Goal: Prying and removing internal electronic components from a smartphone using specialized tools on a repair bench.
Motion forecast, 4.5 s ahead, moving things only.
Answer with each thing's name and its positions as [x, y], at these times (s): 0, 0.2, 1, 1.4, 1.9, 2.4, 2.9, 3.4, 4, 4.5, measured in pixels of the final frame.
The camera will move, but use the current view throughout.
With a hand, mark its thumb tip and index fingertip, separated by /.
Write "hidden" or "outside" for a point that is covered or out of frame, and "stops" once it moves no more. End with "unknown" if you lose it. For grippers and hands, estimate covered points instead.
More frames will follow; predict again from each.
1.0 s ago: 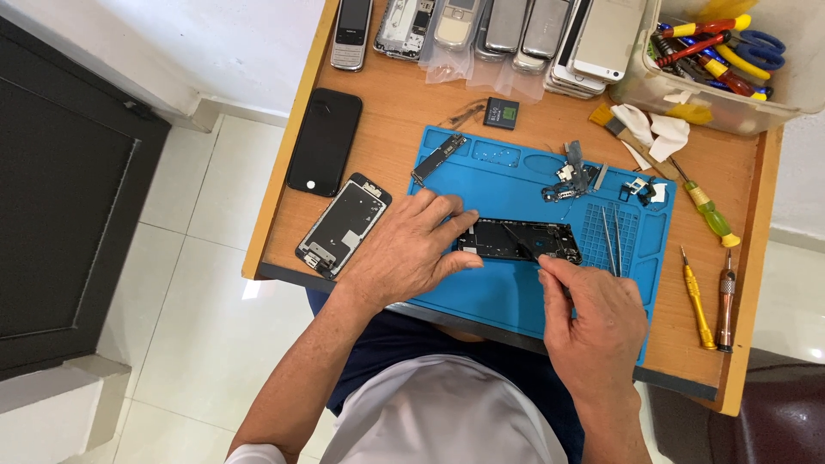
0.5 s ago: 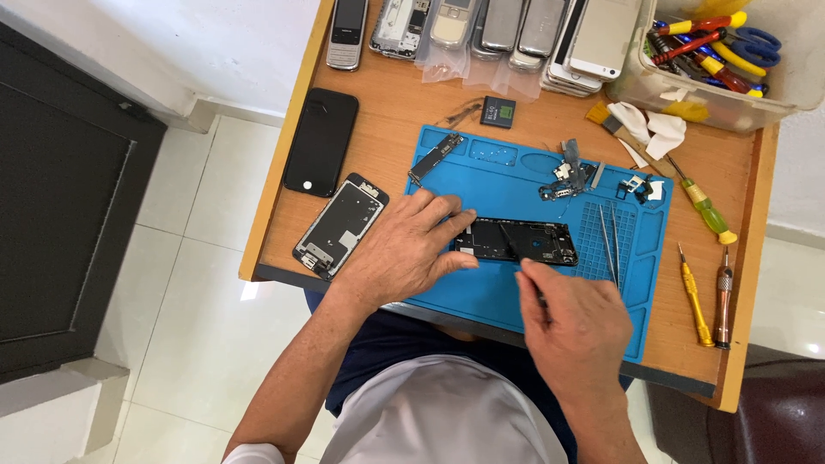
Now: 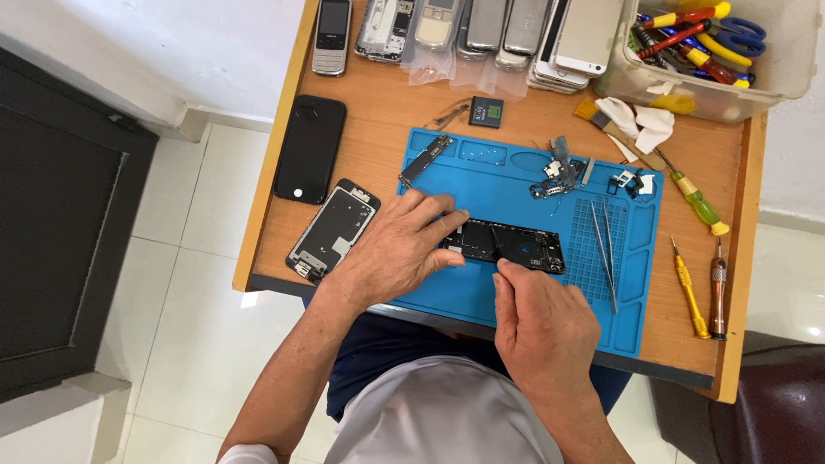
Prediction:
black precision screwdriver: [500, 259] [499, 256] [500, 256] [515, 264] [513, 264] [519, 265] stops
right hand: [499, 279]/[503, 267] [498, 277]/[504, 265] [503, 274]/[504, 264] [503, 278]/[522, 262] [513, 276]/[518, 260] [519, 278]/[526, 253] [517, 278]/[527, 252] [514, 276]/[528, 250] [524, 275]/[525, 248] [524, 281]/[530, 246]

